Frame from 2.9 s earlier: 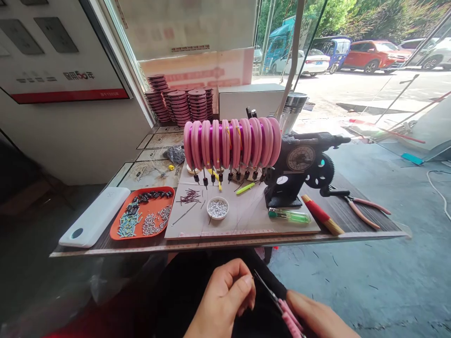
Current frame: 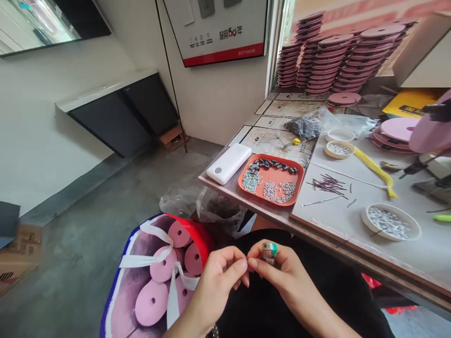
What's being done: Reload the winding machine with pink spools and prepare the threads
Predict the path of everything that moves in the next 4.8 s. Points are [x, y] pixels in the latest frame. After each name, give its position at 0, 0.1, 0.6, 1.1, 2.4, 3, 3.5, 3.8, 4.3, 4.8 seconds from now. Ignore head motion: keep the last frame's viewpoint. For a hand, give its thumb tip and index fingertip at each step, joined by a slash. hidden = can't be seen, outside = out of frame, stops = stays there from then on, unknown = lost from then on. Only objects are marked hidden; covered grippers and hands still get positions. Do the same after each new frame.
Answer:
green lighter: [268, 252] [260, 244] [234, 257] [236, 257] [247, 263] [248, 258] [243, 263] [241, 263] [260, 252] [323, 290]
short thin dark thread piece: [247, 260] [240, 258] [225, 260] [228, 260] [230, 261] hidden hidden hidden [238, 264] [259, 257]
left hand: [249, 258]/[248, 273] [240, 257]/[241, 272] [227, 257]/[229, 268] [228, 256]/[231, 267] [226, 259]/[229, 255] [232, 263]/[234, 274] [236, 267]/[235, 279] [236, 267]/[235, 280] [239, 261]/[238, 273] [261, 259]/[258, 267]
right hand: [251, 256]/[254, 266] [250, 244]/[249, 263] [234, 242]/[236, 268] [236, 242]/[237, 269] [233, 272]/[227, 269] [243, 243]/[246, 271] [241, 248]/[244, 279] [240, 248]/[247, 282] [241, 260]/[243, 259] [323, 289]/[319, 283]

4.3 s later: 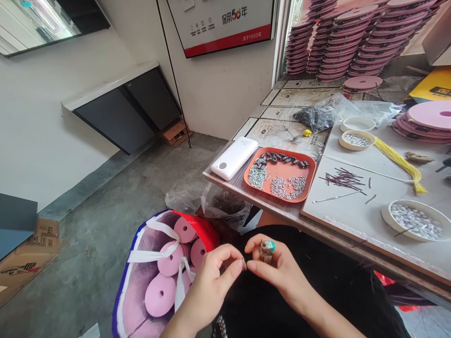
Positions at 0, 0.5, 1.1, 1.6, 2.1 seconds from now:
green lighter: [267, 251] [334, 293] outside outside outside
short thin dark thread piece: [245, 262] [266, 255] [370, 282] hidden hidden
left hand: [245, 260]/[244, 270] [269, 258]/[265, 266] [376, 283]/[359, 280] [336, 234]/[326, 236] [404, 268]/[379, 262]
right hand: [247, 259]/[249, 257] [338, 293]/[334, 286] outside unknown

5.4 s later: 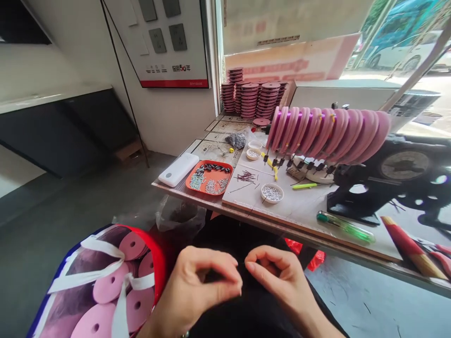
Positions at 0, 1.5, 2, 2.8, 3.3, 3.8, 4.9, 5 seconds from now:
short thin dark thread piece: hidden [241, 265] [240, 266] [242, 265] [245, 261] [247, 258] [240, 234] [241, 224]
right hand: [244, 266]/[246, 275] [247, 265]/[245, 275] [246, 265]/[245, 275] [248, 265]/[248, 277] [253, 268]/[260, 281] [251, 260]/[251, 261] [246, 235]/[248, 245] [247, 228]/[247, 236]

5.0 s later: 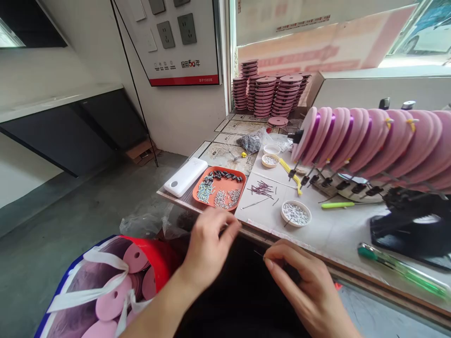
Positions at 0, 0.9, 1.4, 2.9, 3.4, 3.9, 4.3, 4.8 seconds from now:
short thin dark thread piece: [260, 254] [262, 241] [256, 248] [253, 224] [258, 226] [262, 229] stops
left hand: [237, 221]/[236, 228] [236, 200]/[236, 203] [252, 244]/[234, 240] [247, 248]/[250, 222] [243, 248]/[249, 223] [240, 260]/[251, 224] stops
right hand: [268, 262]/[268, 271] [272, 249]/[269, 255] [268, 254]/[264, 261] [262, 222]/[259, 231] [269, 227]/[264, 234] [270, 233]/[268, 234] [272, 229]/[267, 234] [272, 229]/[267, 234]

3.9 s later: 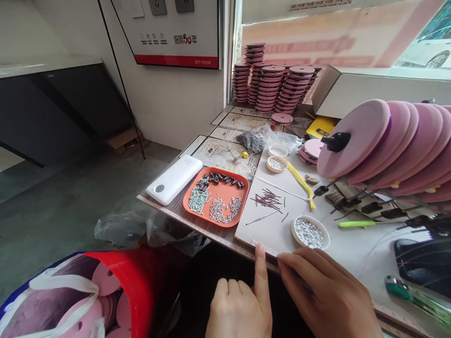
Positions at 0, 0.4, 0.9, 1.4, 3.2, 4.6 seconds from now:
short thin dark thread piece: [273, 256] [272, 256] [272, 255] [325, 277] outside outside
left hand: [241, 292]/[257, 247] [238, 293]/[257, 247] [238, 293]/[257, 246] [232, 292]/[257, 242] outside outside/[375, 306]
right hand: [285, 265]/[280, 263] [288, 261]/[278, 262] [287, 259]/[278, 262] [357, 288]/[338, 290] outside outside

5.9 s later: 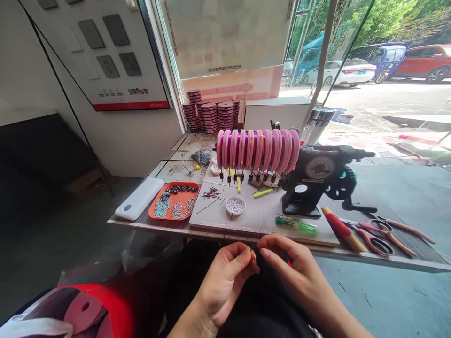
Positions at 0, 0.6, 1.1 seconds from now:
left hand: [253, 250]/[253, 259] [258, 257]/[259, 262] [260, 262]/[262, 264]
right hand: [264, 250]/[261, 252] [254, 248]/[256, 256] [257, 252]/[259, 260]

